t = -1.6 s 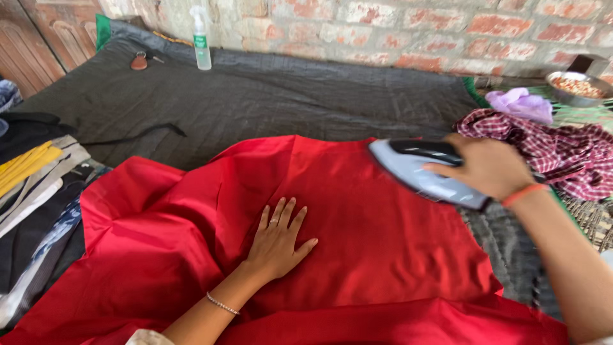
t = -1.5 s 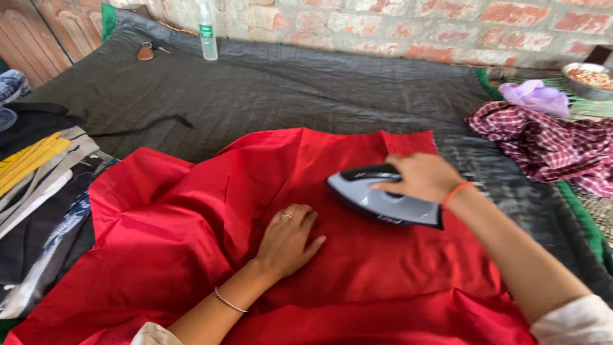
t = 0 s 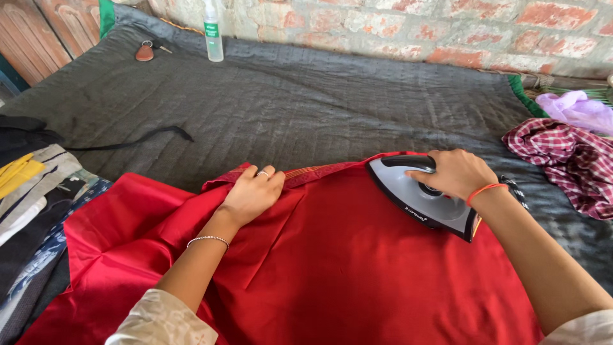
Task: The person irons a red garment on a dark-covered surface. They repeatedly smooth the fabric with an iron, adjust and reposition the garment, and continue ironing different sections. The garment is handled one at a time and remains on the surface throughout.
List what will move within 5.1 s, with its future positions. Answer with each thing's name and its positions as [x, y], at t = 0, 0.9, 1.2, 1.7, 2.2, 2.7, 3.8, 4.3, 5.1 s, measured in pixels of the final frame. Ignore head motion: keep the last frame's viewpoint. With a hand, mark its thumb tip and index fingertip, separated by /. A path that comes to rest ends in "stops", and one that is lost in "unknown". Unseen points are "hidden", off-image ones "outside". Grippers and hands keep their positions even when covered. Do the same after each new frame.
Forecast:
gray and black electric iron: [424, 194] [382, 180] [413, 189] [483, 200] [418, 209] [367, 191] [335, 202] [301, 211] [323, 252]
red satin garment: [302, 264] [291, 252] [296, 253] [296, 253] [296, 253] [292, 252] [281, 270] stops
left hand: [270, 189]/[271, 187] [323, 176]/[326, 156] [331, 185]/[319, 161] [333, 186]/[320, 161] [321, 177]/[313, 156] [229, 169]/[226, 171] [237, 198]/[218, 170] [221, 190]/[216, 169] [222, 193]/[212, 170]
right hand: [407, 175]/[430, 168] [362, 164]/[385, 151] [396, 169]/[418, 161] [468, 173]/[497, 182] [399, 197]/[421, 188] [349, 181]/[369, 168] [315, 194]/[340, 182] [280, 209]/[304, 190] [301, 248]/[332, 227]

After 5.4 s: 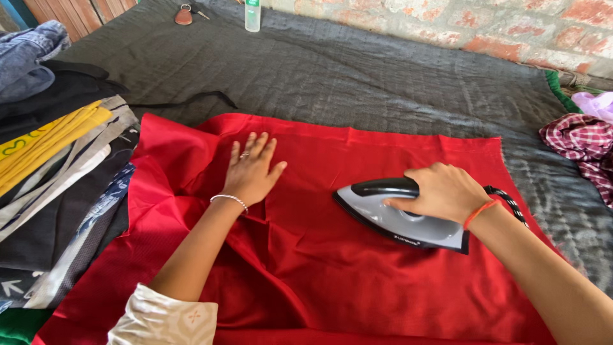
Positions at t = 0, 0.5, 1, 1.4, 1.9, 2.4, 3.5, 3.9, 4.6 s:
gray and black electric iron: [404, 215] [378, 173] [363, 212] [361, 220] [495, 262] outside outside outside [567, 261]
red satin garment: [306, 235] [306, 235] [306, 235] [306, 235] [306, 235] [306, 235] [364, 211] [369, 239] hidden
left hand: [283, 164]/[270, 138] [319, 194]/[305, 163] [297, 162]/[301, 153] [293, 164]/[296, 154] [317, 193]/[305, 163] [421, 203]/[413, 168] [550, 143]/[561, 113] outside/[522, 330] unknown
right hand: [387, 204]/[416, 194] [359, 158]/[386, 151] [347, 213]/[370, 194] [346, 220]/[369, 200] [476, 246]/[504, 240] outside outside outside [560, 253]/[611, 247]

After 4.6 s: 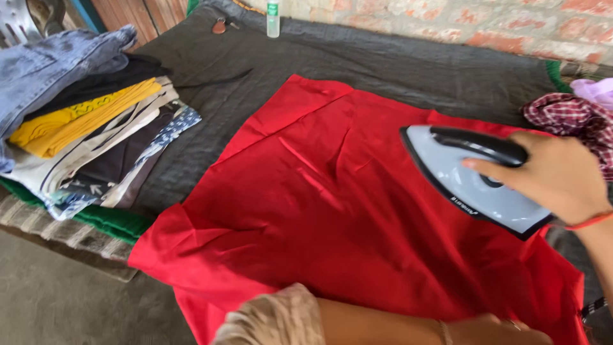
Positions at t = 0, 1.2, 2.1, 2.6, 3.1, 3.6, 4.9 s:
gray and black electric iron: [481, 179] [297, 216] [270, 211] [255, 195] [306, 176] [304, 189] [395, 207]
red satin garment: hidden [301, 204] [283, 204] [315, 201] [338, 204] [335, 201] [344, 210]
right hand: [472, 171]/[515, 167] [279, 214]/[309, 199] [251, 205]/[279, 191] [238, 187]/[268, 176] [288, 164]/[317, 155] [288, 189]/[315, 174] [381, 198]/[414, 194]

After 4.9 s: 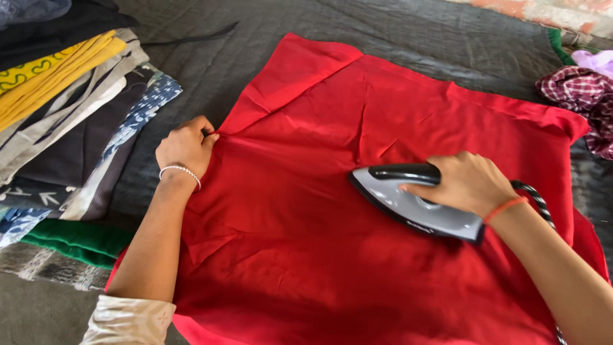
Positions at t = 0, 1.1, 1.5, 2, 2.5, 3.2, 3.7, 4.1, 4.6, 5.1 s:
gray and black electric iron: [419, 201] [331, 164] [295, 122] [270, 134] [255, 168] [286, 209] [318, 223] [416, 194] [403, 158] [442, 138]
red satin garment: [364, 206] [351, 195] [339, 187] [353, 183] stops
left hand: [216, 136]/[209, 135] [218, 110]/[209, 108] [213, 111]/[196, 91] [191, 108]/[183, 92] [182, 88]/[179, 79] [229, 113]/[233, 106] [273, 146]/[274, 126] [279, 154]/[272, 124] [284, 151]/[273, 121] [356, 179]/[349, 142]
right hand: [405, 192]/[440, 186] [311, 150]/[346, 144] [272, 103]/[311, 103] [242, 124]/[279, 114] [229, 166]/[263, 146] [270, 214]/[297, 187] [306, 221]/[336, 200] [396, 175]/[431, 177] [387, 138]/[420, 143] [427, 114]/[458, 126]

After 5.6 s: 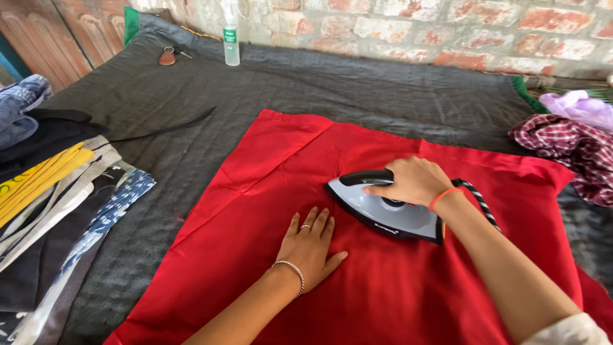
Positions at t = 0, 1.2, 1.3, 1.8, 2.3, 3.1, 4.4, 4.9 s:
gray and black electric iron: [387, 205] [282, 165] [279, 171] [230, 194] [220, 252] [363, 210] [377, 206] [338, 197]
left hand: [343, 254]/[329, 218] [208, 194]/[200, 189] [204, 194]/[198, 188] [177, 174]/[165, 169] [167, 165]/[159, 158] [293, 225]/[273, 190] [298, 235]/[266, 182] [293, 230]/[263, 182]
right hand: [368, 191]/[396, 185] [256, 154]/[289, 151] [253, 161]/[287, 156] [204, 191]/[243, 180] [194, 253]/[231, 225] [341, 194]/[377, 190] [357, 201]/[386, 193] [318, 184]/[347, 179]

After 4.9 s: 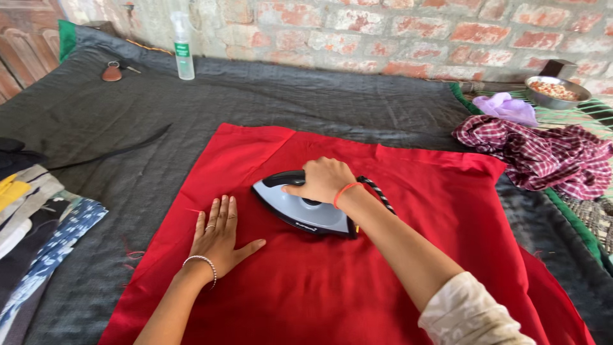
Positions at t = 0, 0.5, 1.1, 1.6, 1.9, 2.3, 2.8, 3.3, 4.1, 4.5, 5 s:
gray and black electric iron: [306, 203] [380, 176] [314, 163] [280, 152] [258, 165] [240, 159] [278, 193] [202, 207] [193, 255] [284, 211] [271, 158]
left hand: [264, 242]/[228, 196] [264, 239]/[237, 201] [262, 234]/[237, 198] [262, 233]/[237, 200] [262, 233]/[237, 200] [254, 232]/[234, 202] [205, 212]/[187, 194] [137, 182]/[144, 175] [138, 183]/[147, 178] [191, 199]/[187, 186] [229, 221]/[210, 191]
right hand: [286, 192]/[313, 185] [360, 156]/[388, 165] [293, 152]/[319, 151] [255, 142]/[288, 140] [234, 158]/[264, 152] [214, 149]/[247, 142] [255, 186]/[288, 179] [175, 208]/[217, 191] [168, 260]/[207, 228] [258, 202]/[291, 192] [248, 147]/[281, 146]

